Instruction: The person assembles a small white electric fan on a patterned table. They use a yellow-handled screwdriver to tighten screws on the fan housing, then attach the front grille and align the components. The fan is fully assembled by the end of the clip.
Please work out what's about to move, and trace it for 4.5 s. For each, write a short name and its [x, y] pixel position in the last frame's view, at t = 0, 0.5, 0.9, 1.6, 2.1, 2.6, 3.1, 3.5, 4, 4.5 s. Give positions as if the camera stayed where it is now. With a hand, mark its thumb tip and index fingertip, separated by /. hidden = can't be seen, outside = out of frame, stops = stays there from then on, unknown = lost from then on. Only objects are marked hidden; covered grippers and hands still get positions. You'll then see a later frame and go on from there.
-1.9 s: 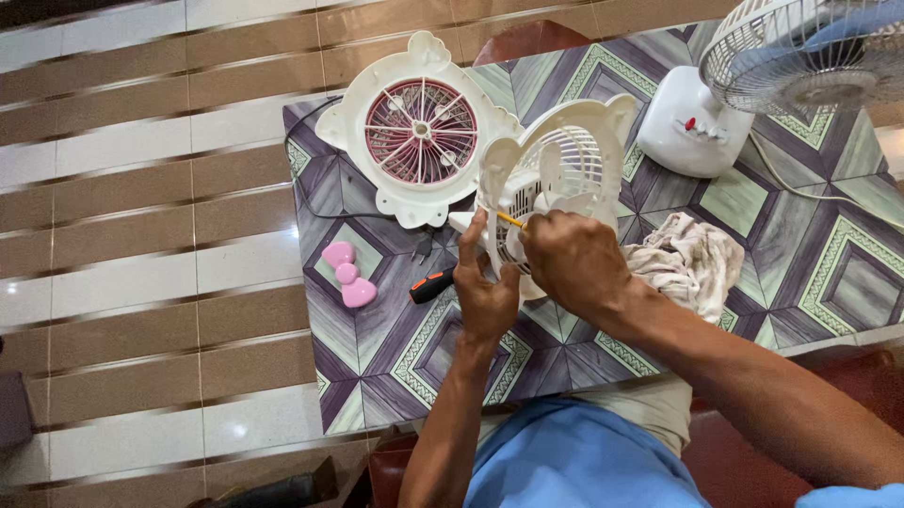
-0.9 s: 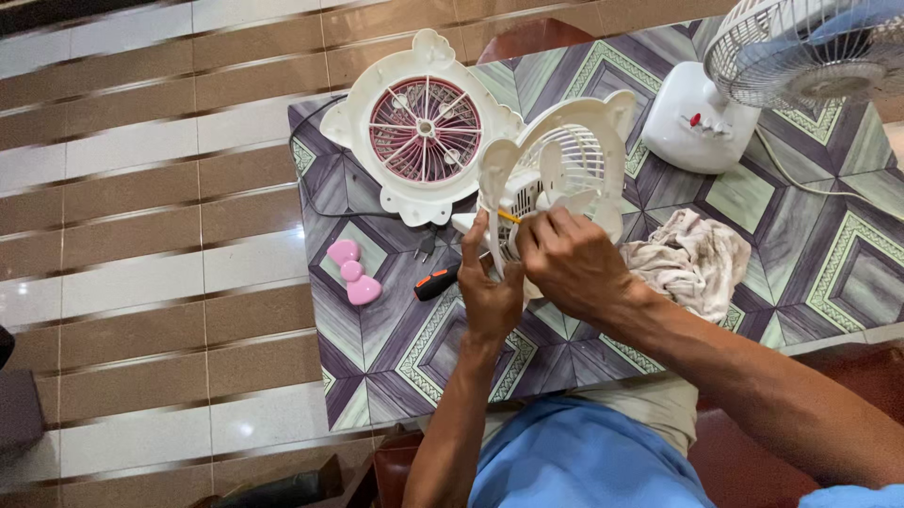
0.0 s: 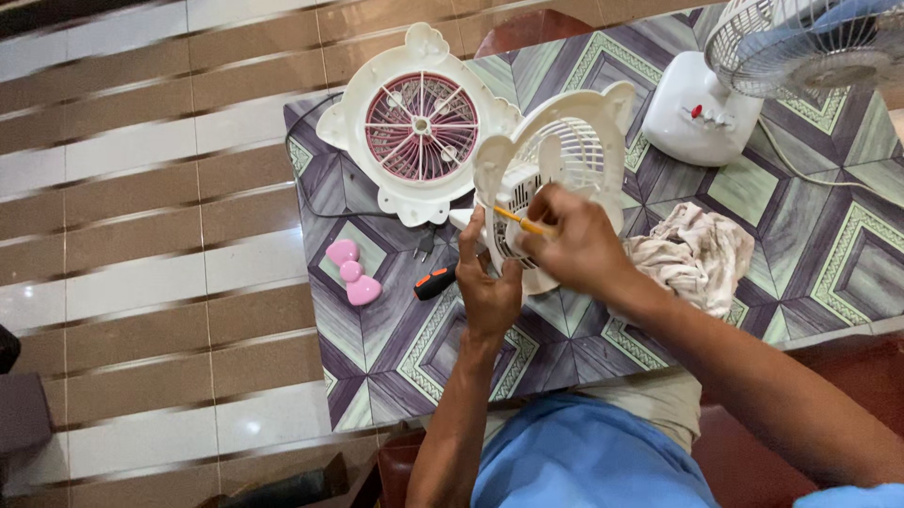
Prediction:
yellow-handled screwdriver: [531, 227] [528, 223] [520, 217] [524, 217] [522, 216] [516, 213] [514, 213] [511, 214] [504, 211] [504, 209]
left hand: [513, 261]/[482, 210] [513, 258]/[484, 209] [515, 259]/[484, 208] [514, 256]/[482, 206] [516, 253]/[483, 207] [516, 255]/[481, 206] [514, 255]/[481, 207] [515, 258]/[484, 206] [523, 245]/[482, 206] [518, 248]/[482, 203]

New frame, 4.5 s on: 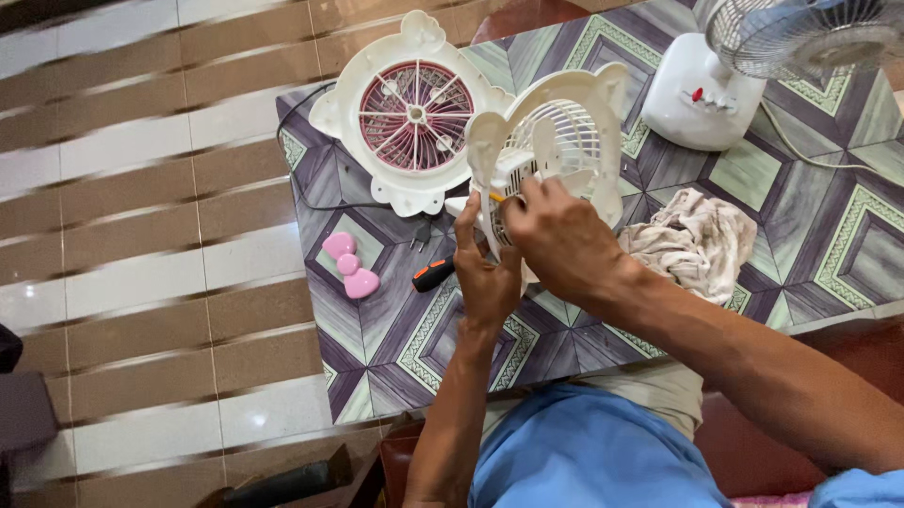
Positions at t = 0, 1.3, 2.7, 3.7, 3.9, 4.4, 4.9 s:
white fan housing with blades: [547, 164] [544, 169] [526, 166] stops
yellow-handled screwdriver: [499, 199] [673, 161] [535, 217] [520, 209] [535, 212] [525, 236] [543, 266]
left hand: [515, 238]/[476, 193] [500, 245]/[459, 196] [484, 247]/[445, 191] [460, 241]/[404, 213] [486, 240]/[475, 220] [475, 238]/[474, 237] [478, 239]/[479, 234]
right hand: [526, 231]/[524, 213] [658, 159]/[676, 148] [520, 223]/[518, 214] [496, 214]/[496, 213] [504, 226]/[496, 231] [516, 253]/[504, 215] [535, 288]/[507, 238]

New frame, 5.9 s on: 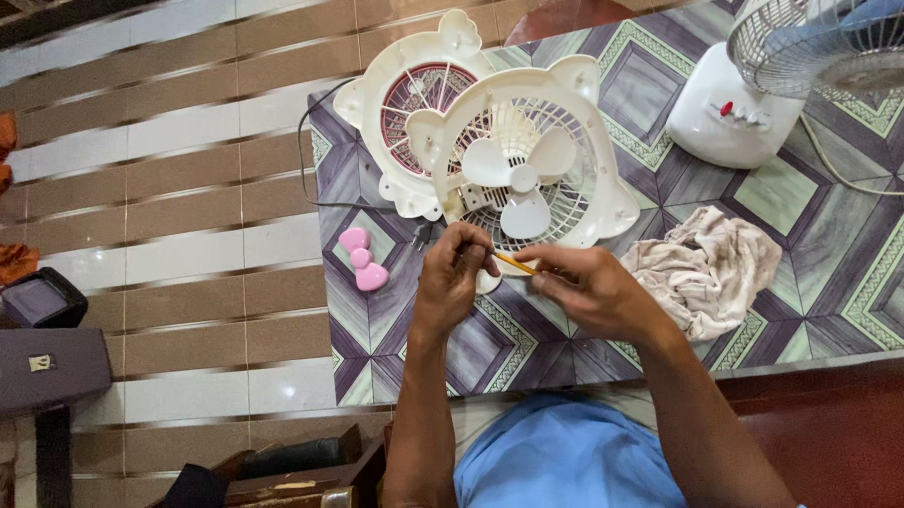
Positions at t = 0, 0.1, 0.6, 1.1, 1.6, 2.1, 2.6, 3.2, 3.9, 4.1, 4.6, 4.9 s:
white fan housing with blades: [523, 169] [523, 169] [523, 169] [523, 169] [523, 169] [520, 175] [515, 172] [510, 168] [519, 173] [518, 173] [529, 182] [545, 191]
yellow-handled screwdriver: [524, 267] [528, 268] [566, 244] [570, 238] [558, 229] [527, 220] [509, 206] [499, 198] [495, 203] [493, 206] [497, 222] [520, 236]
left hand: [485, 245]/[487, 246] [484, 244]/[487, 245] [483, 234]/[488, 230] [488, 238]/[491, 230] [496, 237]/[494, 224] [496, 224]/[487, 181] [450, 229]/[435, 200] [452, 240]/[426, 214] [474, 232]/[436, 213] [481, 240]/[447, 203] [496, 263]/[461, 202] [502, 272]/[466, 208]
right hand: [531, 284]/[513, 262] [534, 278]/[530, 271] [562, 244]/[585, 234] [568, 231]/[590, 226] [549, 235]/[585, 203] [510, 230]/[530, 196] [498, 217]/[508, 187] [487, 209]/[494, 181] [475, 217]/[494, 188] [480, 217]/[499, 192] [506, 238]/[515, 228] [521, 244]/[546, 249]

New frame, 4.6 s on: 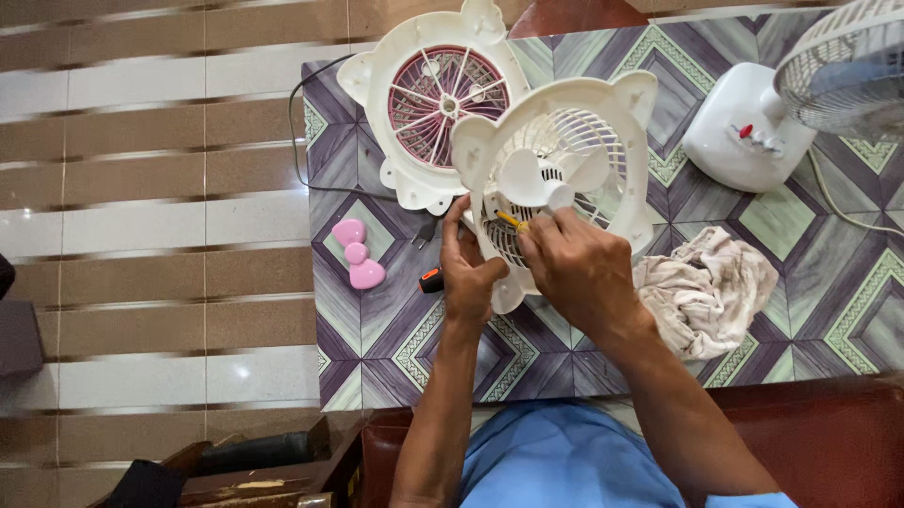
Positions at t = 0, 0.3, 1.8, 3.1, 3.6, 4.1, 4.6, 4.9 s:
white fan housing with blades: [554, 183] [571, 196] [568, 195] [566, 192] [569, 190] [571, 192] [579, 196] [579, 204]
yellow-handled screwdriver: [517, 223] [537, 238] [527, 233] [526, 232] [528, 229] [520, 229] [549, 237] [530, 228]
left hand: [504, 263]/[470, 196] [510, 272]/[478, 203] [514, 270]/[480, 205] [517, 266]/[481, 199] [520, 264]/[485, 198] [519, 266]/[484, 202] [525, 262]/[489, 201] [528, 264]/[493, 202]
right hand: [526, 240]/[536, 231] [538, 246]/[562, 253] [545, 256]/[554, 227] [534, 253]/[557, 233] [531, 247]/[560, 230] [547, 246]/[556, 236] [537, 243]/[552, 231] [544, 240]/[561, 233]

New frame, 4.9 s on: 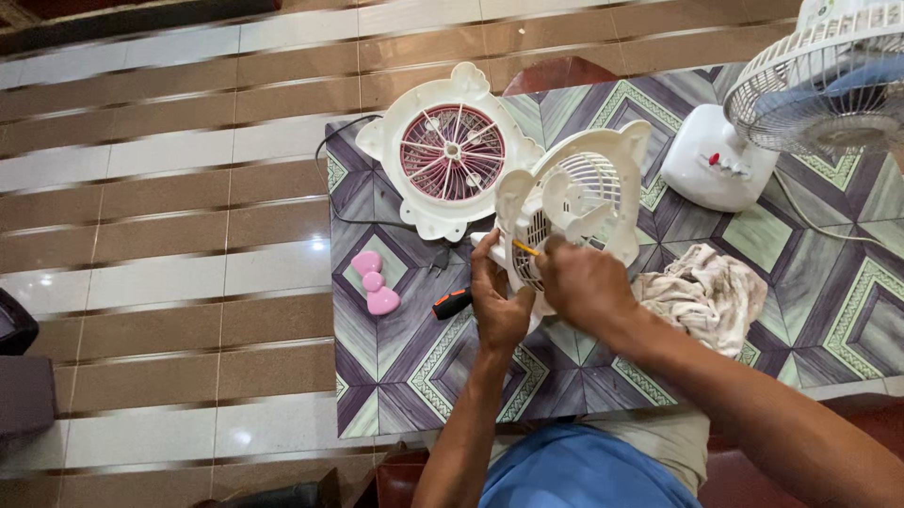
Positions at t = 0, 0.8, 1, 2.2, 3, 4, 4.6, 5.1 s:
white fan housing with blades: [572, 222] [564, 212] [562, 211] [566, 205] [568, 203] [546, 211] [553, 211] [562, 208]
yellow-handled screwdriver: [533, 251] [541, 252] [525, 247] [525, 243] [531, 244] [572, 257] [547, 247] [529, 239]
left hand: [534, 282]/[499, 229] [532, 281]/[495, 228] [540, 276]/[496, 227] [533, 274]/[497, 227] [533, 284]/[501, 228] [505, 290]/[478, 239] [515, 290]/[485, 241] [527, 287]/[494, 234]
right hand: [546, 260]/[560, 254] [543, 264]/[554, 248] [546, 273]/[549, 251] [546, 275]/[551, 258] [546, 243]/[551, 244] [572, 268]/[574, 244] [548, 258]/[552, 245] [537, 249]/[554, 255]

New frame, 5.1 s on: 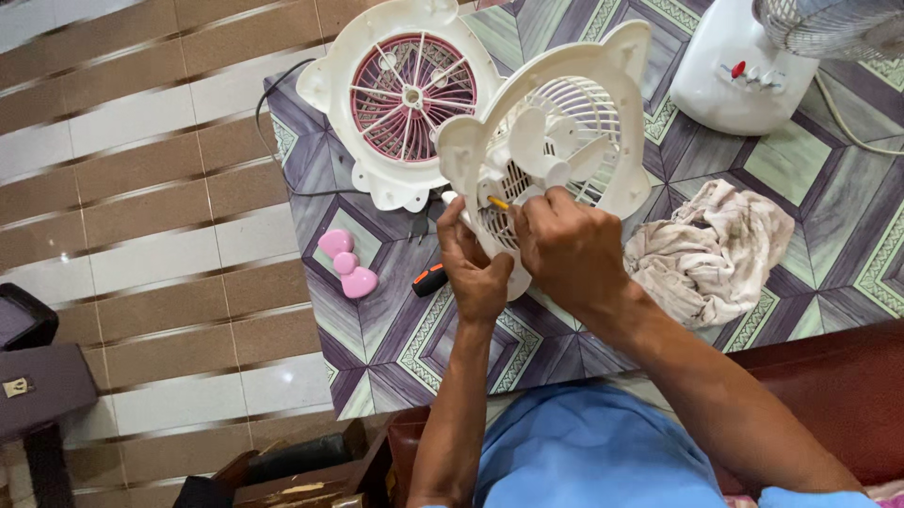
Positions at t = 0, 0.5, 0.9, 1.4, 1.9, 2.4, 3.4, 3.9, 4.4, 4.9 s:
white fan housing with blades: [547, 155] [552, 160] [564, 161] [555, 154] [549, 152] [539, 151] [548, 144] [515, 149] [513, 154] [512, 157]
yellow-handled screwdriver: [503, 205] [503, 211] [509, 218] [501, 210] [504, 213] [505, 206] [493, 191] [607, 185] [670, 211] [631, 226]
left hand: [509, 254]/[465, 196] [510, 252]/[467, 192] [515, 249]/[471, 194] [524, 239]/[470, 194] [516, 234]/[466, 194] [506, 248]/[461, 192] [523, 231]/[467, 189] [494, 239]/[446, 189] [474, 245]/[438, 193] [468, 247]/[439, 194]
right hand: [514, 216]/[534, 222] [529, 236]/[531, 229] [516, 231]/[531, 234] [525, 244]/[524, 223] [510, 223]/[527, 216] [517, 219]/[532, 219] [504, 208]/[520, 202] [603, 203]/[617, 188] [657, 216]/[676, 203] [635, 196]/[646, 171]

